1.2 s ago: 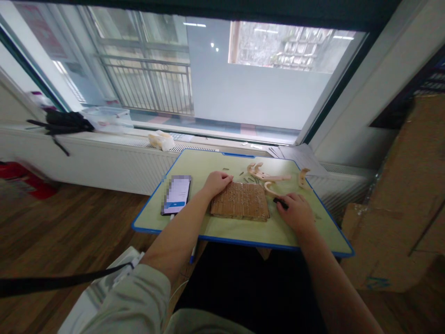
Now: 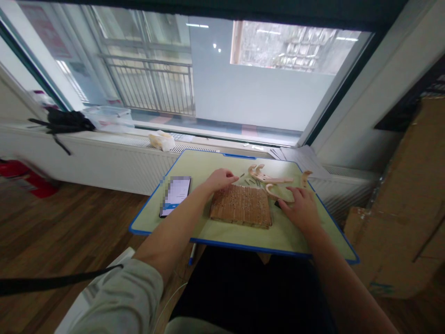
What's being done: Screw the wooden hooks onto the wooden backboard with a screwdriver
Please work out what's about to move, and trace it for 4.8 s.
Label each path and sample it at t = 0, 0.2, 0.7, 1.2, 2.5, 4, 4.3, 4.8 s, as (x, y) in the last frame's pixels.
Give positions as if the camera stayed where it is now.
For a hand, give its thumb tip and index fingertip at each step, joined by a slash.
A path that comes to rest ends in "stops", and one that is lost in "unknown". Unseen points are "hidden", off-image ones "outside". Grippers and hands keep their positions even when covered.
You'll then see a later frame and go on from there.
curved wooden hook: (305, 178) (305, 178) (305, 178) (305, 178) (305, 178) (305, 178) (301, 169) (284, 162)
curved wooden hook: (270, 191) (270, 191) (272, 168) (267, 165) (193, 154) (212, 173) stops
curved wooden hook: (273, 181) (273, 181) (258, 168) (216, 156) (169, 146) (215, 161) stops
curved wooden hook: (252, 172) (252, 172) (248, 161) (204, 149) (159, 132) (192, 163) stops
left hand: (239, 176)/(234, 181) (254, 177)/(251, 164) (250, 160)/(246, 158) (204, 148)/(201, 149) (167, 137)/(172, 145) (187, 153)/(186, 153) (216, 163)/(213, 164) (219, 180)/(216, 181)
right hand: (280, 198)/(287, 187) (270, 195)/(275, 173) (269, 182)/(264, 172) (263, 177)/(258, 168) (201, 169)/(193, 161) (272, 159)/(270, 158) (285, 180)/(286, 178) (284, 173)/(275, 170)

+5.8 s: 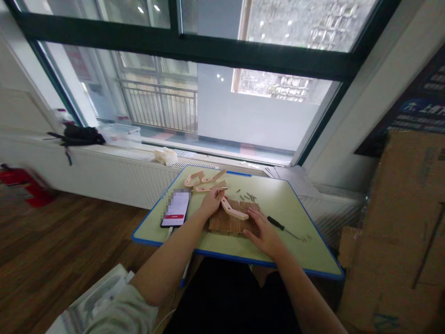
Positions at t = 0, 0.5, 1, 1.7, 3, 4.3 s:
black-handled screwdriver: (282, 227) (279, 225) (270, 189) (250, 189) (233, 205) (232, 206)
curved wooden hook: (232, 211) (231, 215) (226, 212) (225, 215) stops
left hand: (226, 190)/(227, 192) (229, 197)/(231, 198) (231, 197)/(231, 199) (229, 199)/(229, 200) (229, 200)/(225, 202) (228, 200)/(224, 201)
right hand: (246, 231)/(246, 211) (283, 227)/(276, 220) (269, 192)/(268, 189) (248, 190)/(250, 191) (230, 209)/(227, 206) (228, 209)/(224, 206)

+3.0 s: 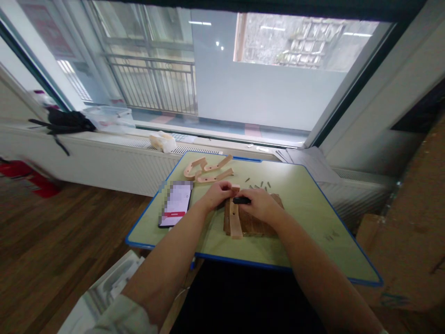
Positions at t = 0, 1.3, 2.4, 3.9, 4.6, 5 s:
black-handled screwdriver: (244, 200) (241, 201) (244, 199) (255, 185) stops
left hand: (238, 193)/(232, 194) (236, 193)/(232, 194) (237, 194)/(232, 193) (236, 202)/(233, 208) stops
right hand: (239, 204)/(235, 199) (237, 203)/(232, 200) (239, 201)/(232, 194) (251, 179)/(249, 182) (248, 182)/(247, 185) (246, 182)/(247, 186)

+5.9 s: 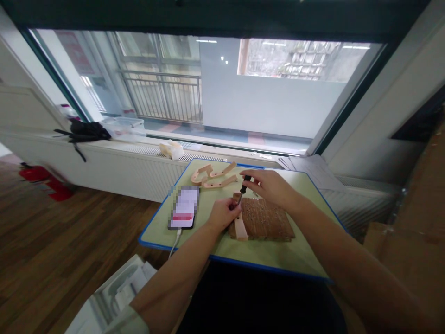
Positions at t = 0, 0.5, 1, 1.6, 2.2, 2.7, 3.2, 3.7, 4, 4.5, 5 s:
right hand: (244, 183)/(238, 176) (243, 178)/(238, 176) (239, 179)/(246, 181) (235, 181)/(228, 177) (240, 180)/(228, 175) (240, 179)/(235, 170) (237, 183)/(239, 176) (236, 181)/(237, 174) (239, 182)/(229, 172) (246, 179)/(237, 172) (247, 180)/(240, 167)

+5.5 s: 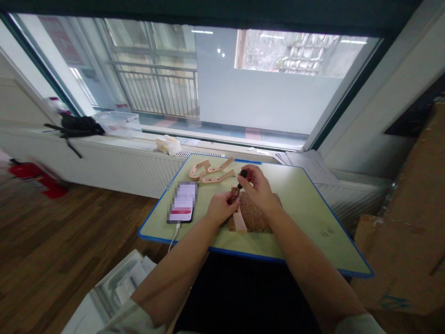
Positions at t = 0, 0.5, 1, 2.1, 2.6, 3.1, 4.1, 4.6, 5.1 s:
right hand: (239, 178)/(241, 169) (251, 177)/(249, 166) (252, 177)/(252, 167) (245, 178)/(245, 167) (244, 177)/(245, 167) (245, 178)/(239, 173) (240, 181)/(238, 175) (239, 181)/(244, 179) (241, 181)/(245, 176)

